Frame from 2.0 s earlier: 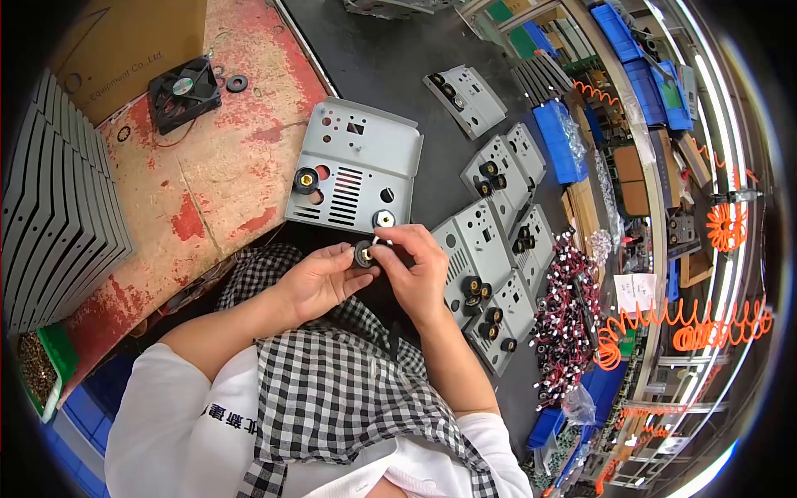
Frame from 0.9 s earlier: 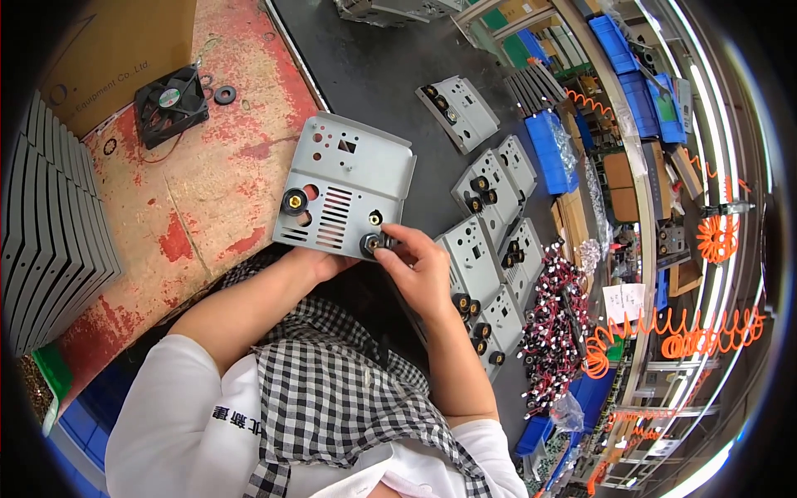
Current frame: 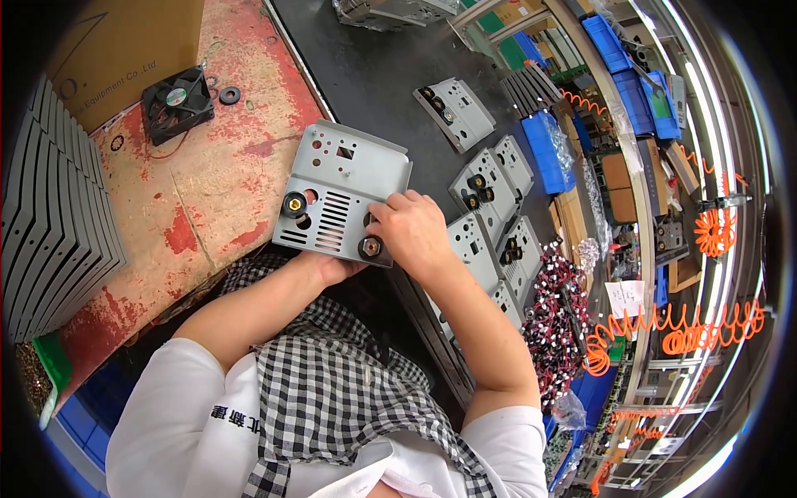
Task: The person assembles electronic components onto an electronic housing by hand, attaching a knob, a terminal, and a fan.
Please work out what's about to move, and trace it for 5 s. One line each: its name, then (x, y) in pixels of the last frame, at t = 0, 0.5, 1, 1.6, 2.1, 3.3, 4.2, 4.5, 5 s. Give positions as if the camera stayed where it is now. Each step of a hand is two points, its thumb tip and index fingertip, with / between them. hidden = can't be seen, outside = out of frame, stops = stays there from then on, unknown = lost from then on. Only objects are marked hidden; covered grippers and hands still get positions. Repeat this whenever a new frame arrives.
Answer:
grey metal housing panel: (342, 193) (344, 192) (345, 192) (350, 184) (350, 184) (350, 184) (345, 200) (347, 208) (352, 209)
black and brass terminal with nut: (294, 204) (296, 203) (297, 201) (305, 203) (373, 233) (313, 263) (316, 245) (313, 250) (310, 256)
left hand: (351, 207)/(371, 207) (354, 207)/(373, 208) (357, 202)/(378, 205) (350, 263)/(358, 268) (363, 244)/(362, 235) (291, 256)/(298, 262) (305, 267)/(318, 238) (303, 277)/(315, 248) (307, 283)/(319, 253)
right hand: (382, 231)/(376, 213) (379, 230)/(373, 215) (408, 221)/(408, 213) (304, 220)/(311, 185) (365, 255)/(386, 220) (329, 252)/(333, 224) (320, 256)/(314, 234) (319, 260)/(319, 245) (322, 254)/(328, 232)

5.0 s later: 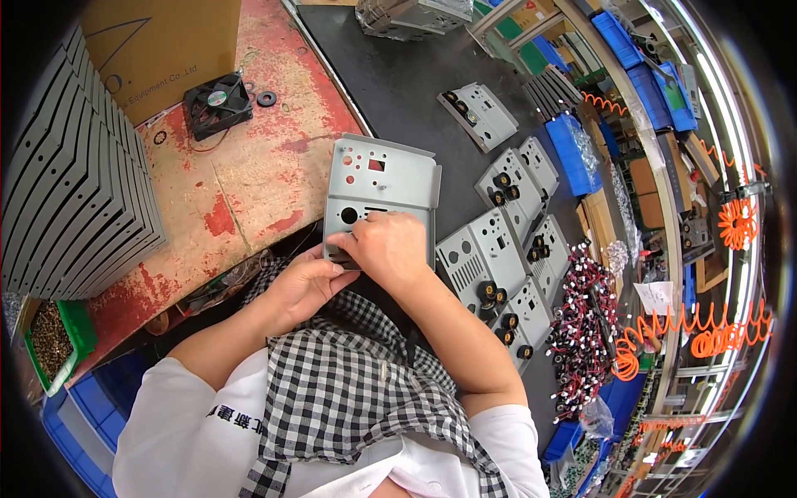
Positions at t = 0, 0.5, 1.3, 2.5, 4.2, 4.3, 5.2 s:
grey metal housing panel: (381, 199) (376, 194) (240, 140) stops
grey metal housing panel: (481, 260) (481, 260) (481, 260) (402, 198) (388, 191) stops
black and brass terminal with nut: (410, 221) (409, 219) (279, 146) stops
black and brass terminal with nut: (341, 245) (344, 235) (219, 184) stops
black and brass terminal with nut: hidden hidden hidden (425, 231) (421, 261) (419, 261) (398, 256)
black and brass terminal with nut: hidden hidden hidden (411, 215) (369, 184) stops
black and brass terminal with nut: hidden hidden hidden (434, 210) (346, 185) stops
left hand: (338, 270)/(350, 243) (334, 259)/(345, 235) (223, 197)/(268, 200) (365, 224)/(391, 237) (413, 260)/(419, 262) (411, 258)/(418, 260) (381, 250)/(388, 249)
right hand: (353, 245)/(359, 224) (360, 227)/(357, 217) (278, 198)/(279, 193) (398, 265)/(395, 258) (430, 265)/(435, 258) (428, 266)/(433, 259) (418, 258)/(424, 235)

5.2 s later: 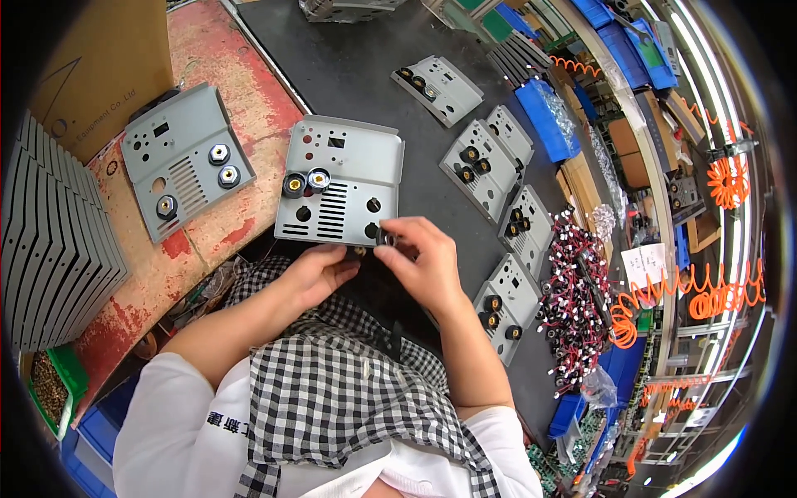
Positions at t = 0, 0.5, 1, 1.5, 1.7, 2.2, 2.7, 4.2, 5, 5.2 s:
black and brass terminal with nut: (362, 249) (375, 230) (371, 233) (374, 232) (369, 232) (370, 232) hidden (372, 230) stops
black and brass terminal with nut: (319, 179) (320, 180) (321, 181) (323, 181) (318, 182) (319, 179) (357, 209) (360, 263) (377, 207) (378, 204)
left hand: (346, 245)/(353, 242) (348, 243)/(374, 238) (350, 245)/(368, 236) (352, 246)/(375, 237) (349, 245)/(371, 236) (350, 244)/(369, 235) (359, 269)/(356, 256) (346, 260)/(348, 263) (343, 189)/(369, 190) (348, 194)/(370, 194)
right hand: (382, 250)/(385, 224) (386, 237)/(379, 214) (383, 242)/(377, 231) (377, 220)/(394, 217) (387, 226)/(383, 215) (361, 206)/(366, 194) (350, 229)/(358, 196) (359, 274)/(362, 248) (379, 217)/(386, 195) (381, 213)/(387, 191)

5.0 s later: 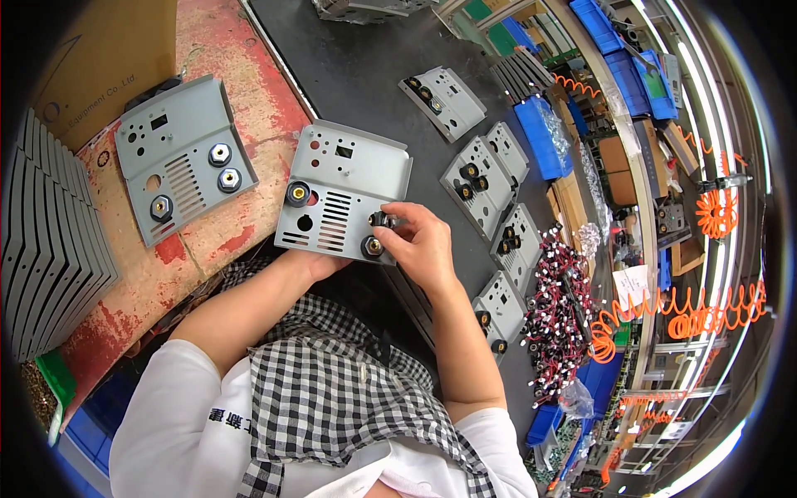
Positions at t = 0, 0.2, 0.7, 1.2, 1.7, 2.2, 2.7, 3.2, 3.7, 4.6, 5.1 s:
black and brass terminal with nut: (298, 193) (297, 192) (294, 193) (299, 189) (298, 189) (298, 190) (298, 190) (299, 190) (299, 191) (300, 193) (363, 249)
left hand: (343, 197)/(370, 201) (348, 203)/(371, 205) (349, 212)/(372, 217) (349, 213)/(369, 218) (350, 215)/(367, 218) (351, 213)/(369, 217) (349, 216)/(368, 218) (350, 213)/(370, 215) (350, 214)/(369, 216) (342, 243)/(359, 252) (351, 256)/(350, 247)
right hand: (380, 230)/(388, 208) (383, 227)/(389, 204) (376, 240)/(373, 218) (368, 239)/(378, 225) (372, 230)/(382, 224) (373, 233)/(381, 221) (376, 234)/(373, 223) (376, 241)/(375, 226) (381, 230)/(386, 215) (306, 211)/(314, 175) (355, 267)/(364, 229)

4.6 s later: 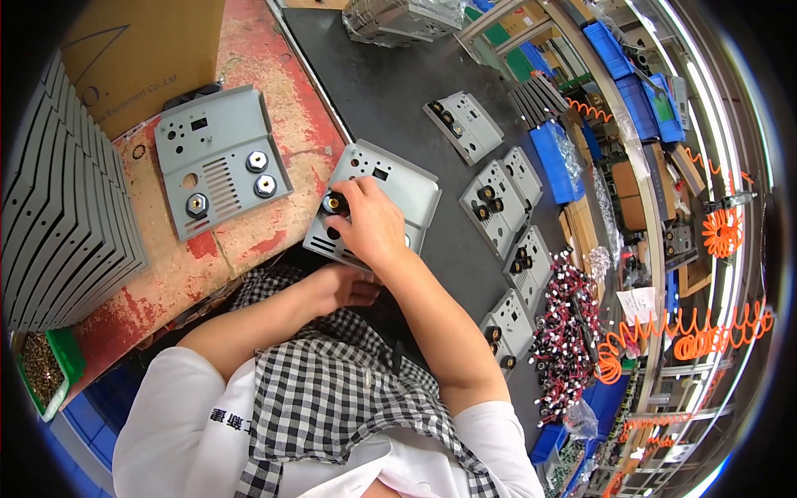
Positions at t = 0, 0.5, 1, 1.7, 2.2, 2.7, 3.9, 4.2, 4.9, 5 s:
grey metal housing panel: (380, 202) (380, 202) (380, 202) (380, 202) (373, 215) (381, 225) (397, 235) (400, 238) (370, 208) (345, 184)
black and brass terminal with nut: hidden hidden (405, 243) hidden hidden (409, 253) (426, 271) (420, 263) (404, 241) (383, 215)
black and brass terminal with nut: (334, 203) (388, 252) (367, 264) (338, 280) (336, 249) (340, 265) (353, 278) (360, 276) (331, 252) (303, 233)
left hand: (366, 255)/(380, 264) (377, 264)/(376, 256) (380, 262)/(390, 261) (325, 275)/(330, 277) (320, 246)/(335, 242) (336, 289)/(349, 263) (341, 302)/(356, 276) (345, 303)/(361, 277) (319, 280)/(329, 245) (292, 266)/(294, 222)
right hand: (335, 221)/(345, 188) (379, 275)/(390, 240) (371, 301)/(374, 282) (361, 269)/(365, 244) (359, 268)/(357, 244) (347, 278)/(344, 260) (356, 290)/(355, 278) (368, 267)/(375, 255) (375, 286)/(381, 275) (372, 271)/(376, 264)

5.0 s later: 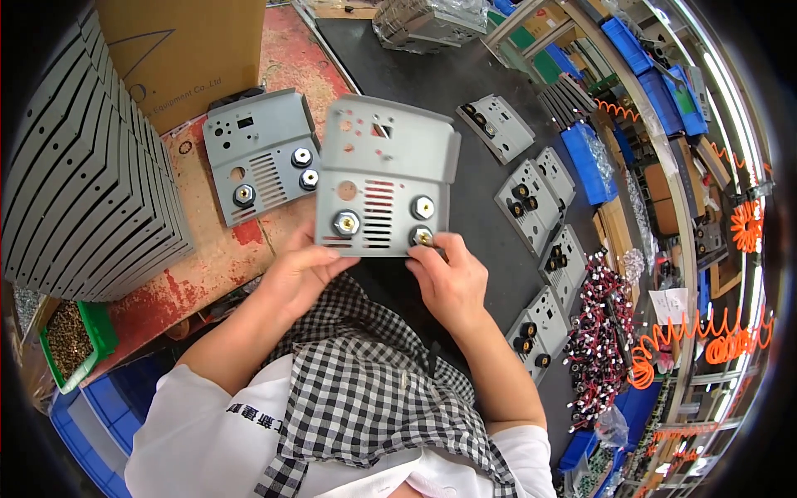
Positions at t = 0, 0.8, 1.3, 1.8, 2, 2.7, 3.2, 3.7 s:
grey metal housing panel: (386, 178) (270, 148) stops
grey metal housing panel: (528, 204) (528, 204) (529, 203) (507, 201) (473, 199) (415, 204) stops
grey metal housing panel: (563, 263) (563, 263) (563, 263) (552, 252) (532, 246) (524, 230) stops
black and brass terminal with nut: (422, 237) (318, 171) stops
black and brass terminal with nut: (422, 207) (307, 149) stops
black and brass terminal with nut: (346, 223) (243, 189) stops
black and brass terminal with nut: hidden (544, 200) (538, 204) (525, 206) (497, 205) (414, 208) (427, 238) (464, 271)
left hand: (335, 252)/(338, 213) (229, 215)/(209, 168) (218, 199)/(194, 157) (391, 259)/(396, 234) (421, 239)/(424, 233) (392, 235)/(403, 233) (416, 278)/(413, 262) (446, 274)/(450, 274)
right hand: (412, 260)/(416, 252) (355, 203)/(356, 187) (530, 245)/(540, 245) (499, 254)/(506, 251) (472, 262)/(482, 258) (473, 249)/(481, 223) (412, 258)/(428, 230) (456, 278)/(466, 264)

